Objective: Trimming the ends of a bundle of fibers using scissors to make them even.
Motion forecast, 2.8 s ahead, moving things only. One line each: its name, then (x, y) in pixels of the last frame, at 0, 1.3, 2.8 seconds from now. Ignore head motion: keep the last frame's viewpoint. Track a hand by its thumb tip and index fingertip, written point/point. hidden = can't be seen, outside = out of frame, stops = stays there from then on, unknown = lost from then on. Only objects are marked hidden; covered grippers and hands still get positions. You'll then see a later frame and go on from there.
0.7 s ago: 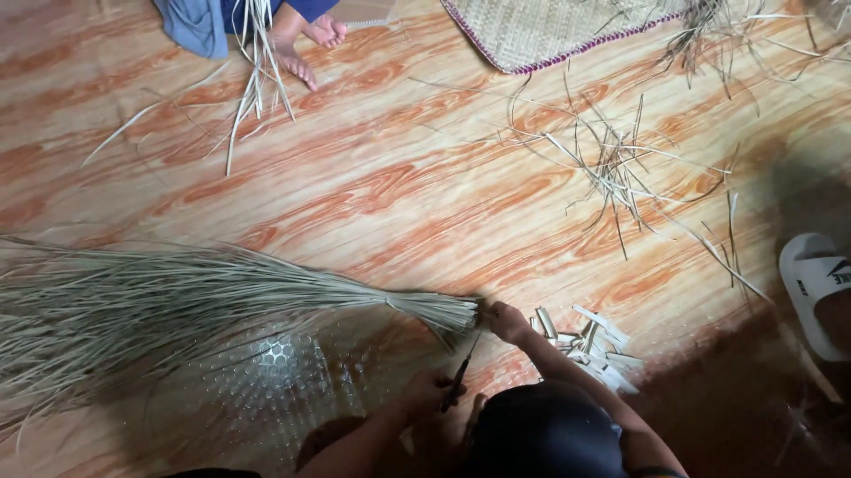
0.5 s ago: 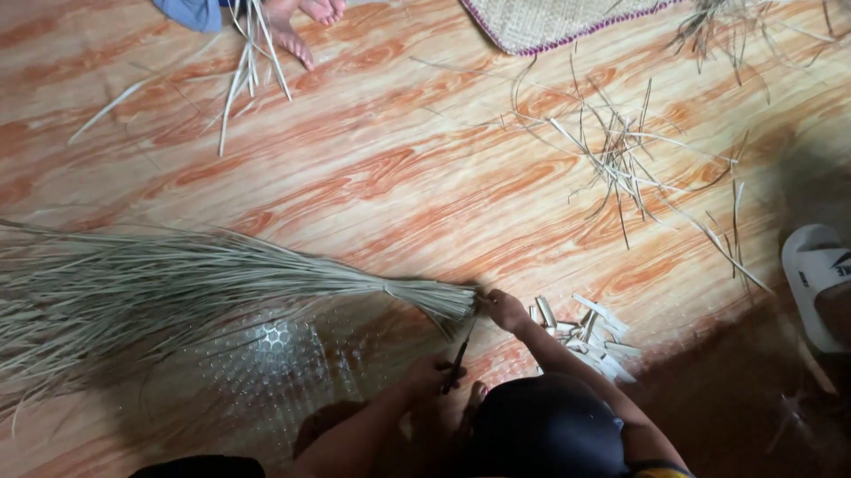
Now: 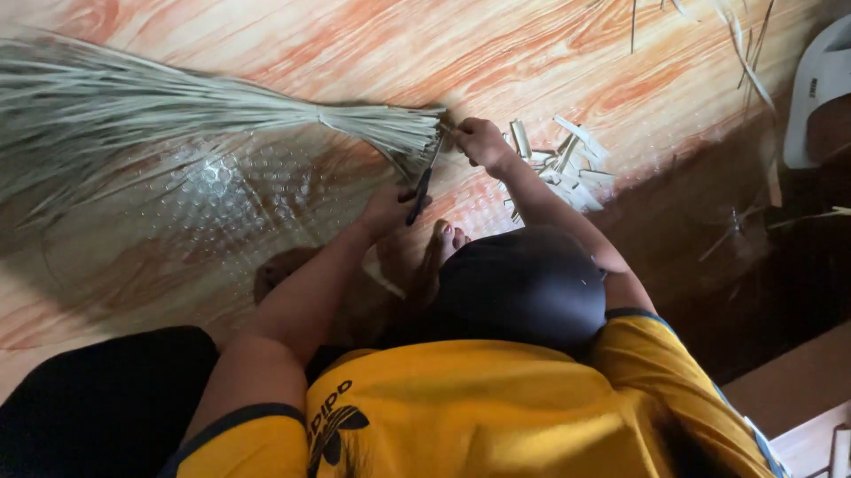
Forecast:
black-handled scissors: (424, 182) (410, 230) (415, 239)
left hand: (428, 199)/(421, 207) (398, 250)/(394, 247) (401, 262)/(391, 259)
right hand: (454, 134)/(452, 136) (449, 163)/(450, 156) (442, 177)/(438, 167)

